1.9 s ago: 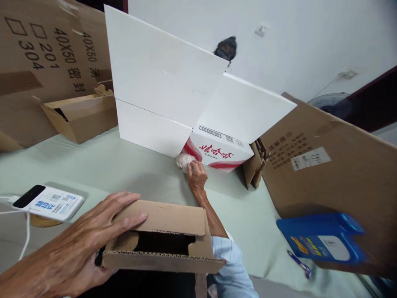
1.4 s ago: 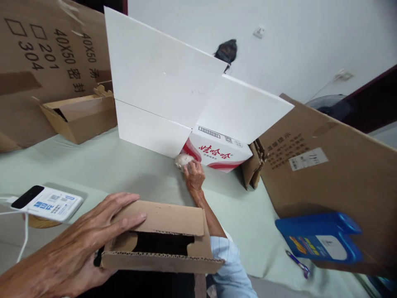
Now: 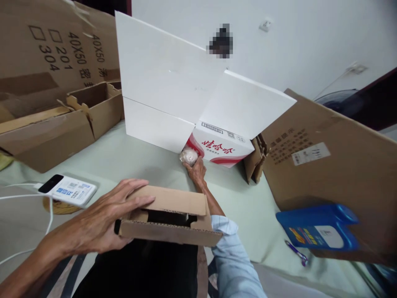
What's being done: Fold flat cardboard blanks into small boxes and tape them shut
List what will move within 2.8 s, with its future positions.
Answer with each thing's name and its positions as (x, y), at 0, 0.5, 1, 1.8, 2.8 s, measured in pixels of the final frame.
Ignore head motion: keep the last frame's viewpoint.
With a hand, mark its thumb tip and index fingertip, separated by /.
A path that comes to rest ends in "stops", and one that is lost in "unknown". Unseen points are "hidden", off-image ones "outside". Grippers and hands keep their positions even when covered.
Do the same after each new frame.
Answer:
small brown cardboard box: (169, 217) (168, 221) (161, 231) (180, 225) hidden
left hand: (124, 224)/(154, 197) (126, 226)/(140, 193) (134, 196)/(138, 199) (134, 228)/(124, 215) (154, 203)/(152, 197)
right hand: (184, 162)/(198, 155) (218, 196)/(213, 187) (195, 258)/(188, 252) (214, 241)/(229, 213) unknown

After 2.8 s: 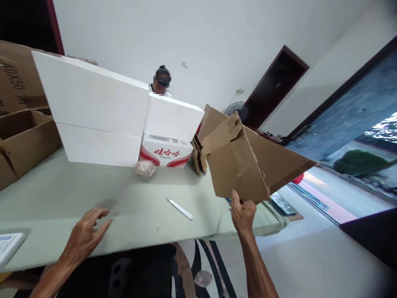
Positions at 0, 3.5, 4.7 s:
small brown cardboard box: (5, 170) (5, 170) outside
left hand: (110, 217)/(108, 214) (137, 205)/(135, 212) outside

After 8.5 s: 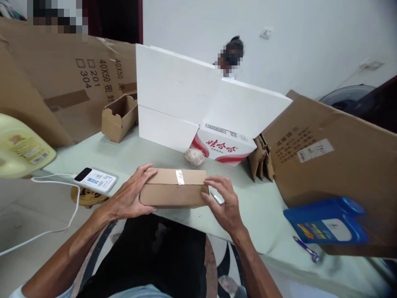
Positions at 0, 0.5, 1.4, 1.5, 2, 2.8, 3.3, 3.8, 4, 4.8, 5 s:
white utility knife: (216, 195) (216, 195) (237, 196) (229, 198) (199, 196) (218, 198) (220, 210) (224, 213) (226, 214) (236, 223) (236, 223)
left hand: (152, 207)/(159, 172) (152, 208)/(162, 172) (156, 206)/(161, 186) (156, 206)/(162, 187) (156, 209)/(162, 192) (154, 209)/(161, 192) (148, 201)/(158, 181) (150, 200)/(163, 181) (154, 200)/(164, 182) (179, 183)/(182, 187) (179, 182)/(181, 189)
right hand: (207, 186)/(207, 180) (185, 203)/(182, 190) (238, 203)/(235, 204) (232, 204)/(228, 203) (211, 200)/(210, 199) (227, 201)/(226, 201) (226, 210)/(225, 207) (188, 195)/(189, 181) (191, 190)/(189, 179) (189, 185)/(187, 191) (189, 184)/(186, 191)

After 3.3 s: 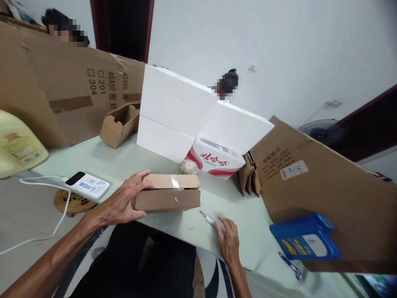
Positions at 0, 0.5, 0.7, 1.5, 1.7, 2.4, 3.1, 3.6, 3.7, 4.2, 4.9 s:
small brown cardboard box: (169, 193) (169, 193) (170, 193) (172, 198) (170, 198) (171, 197) (169, 195) (167, 194) (168, 193) (159, 199) (159, 201)
white utility knife: (211, 221) (214, 223) (216, 224) (223, 229) stops
strip of clear tape: (176, 184) (176, 183) (176, 182) (177, 186) (177, 185) (177, 183) (175, 182) (173, 181) (173, 180) (168, 188) (166, 193)
left hand: (142, 209)/(154, 189) (144, 209)/(159, 190) (148, 208)/(160, 191) (174, 192)/(177, 196) (175, 191)/(176, 198) (173, 189)/(175, 193) (174, 194)/(174, 203) (162, 185)/(161, 192) (164, 184)/(162, 189) (170, 184)/(164, 185) (168, 189)/(164, 190)
right hand: (217, 221)/(216, 219) (182, 204)/(184, 191) (185, 200)/(184, 189) (184, 194)/(181, 201) (184, 194)/(181, 200) (183, 192)/(181, 198) (183, 191)/(182, 199) (180, 190)/(178, 197) (180, 189)/(178, 196) (175, 206)/(174, 211) (172, 215)/(173, 220)

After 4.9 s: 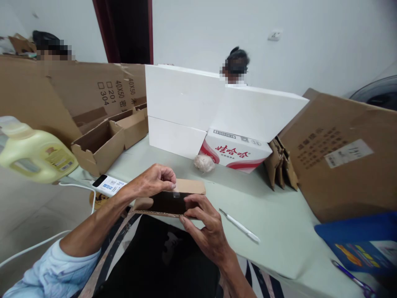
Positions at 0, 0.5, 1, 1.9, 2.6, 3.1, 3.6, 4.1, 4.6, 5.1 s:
small brown cardboard box: (169, 199) (169, 201) (169, 201) (169, 203) (168, 209) (170, 215) (177, 205) stops
strip of clear tape: (176, 191) (175, 191) (174, 192) (174, 183) (177, 164) (183, 182) (188, 199) (192, 200) (211, 170) (206, 165)
left hand: (176, 187)/(174, 188) (173, 189)/(172, 191) (175, 189)/(174, 190) (175, 184)/(175, 178) (178, 168)/(172, 162) (185, 185)/(180, 178) (188, 202)/(184, 193) (190, 209)/(191, 200) (178, 197)/(181, 190) (164, 205)/(169, 204)
right hand: (184, 214)/(184, 219) (183, 218)/(183, 222) (182, 217)/(182, 222) (183, 218)/(183, 222) (184, 227)/(183, 225) (186, 215)/(183, 207) (197, 211)/(198, 203) (194, 199)/(194, 205) (210, 170)/(209, 176) (208, 165)/(209, 166)

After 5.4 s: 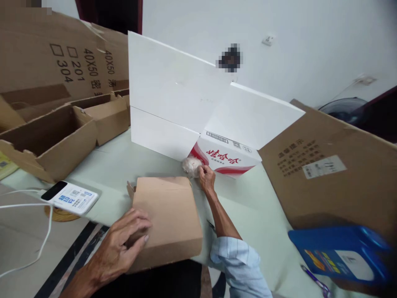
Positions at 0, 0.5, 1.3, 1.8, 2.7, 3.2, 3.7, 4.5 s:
small brown cardboard box: (165, 222) (165, 221) (158, 224) (158, 224) (157, 215) (158, 226) (169, 236) (180, 213)
left hand: (142, 230)/(150, 231) (147, 217)/(155, 219) (191, 172)/(201, 167) unknown
right hand: (199, 167)/(198, 171) (199, 168)/(199, 169) (201, 166)/(199, 169) (192, 177)/(196, 168) (195, 224)/(195, 197) (196, 264)/(194, 219) (197, 272)/(196, 237) (202, 220)/(206, 202)

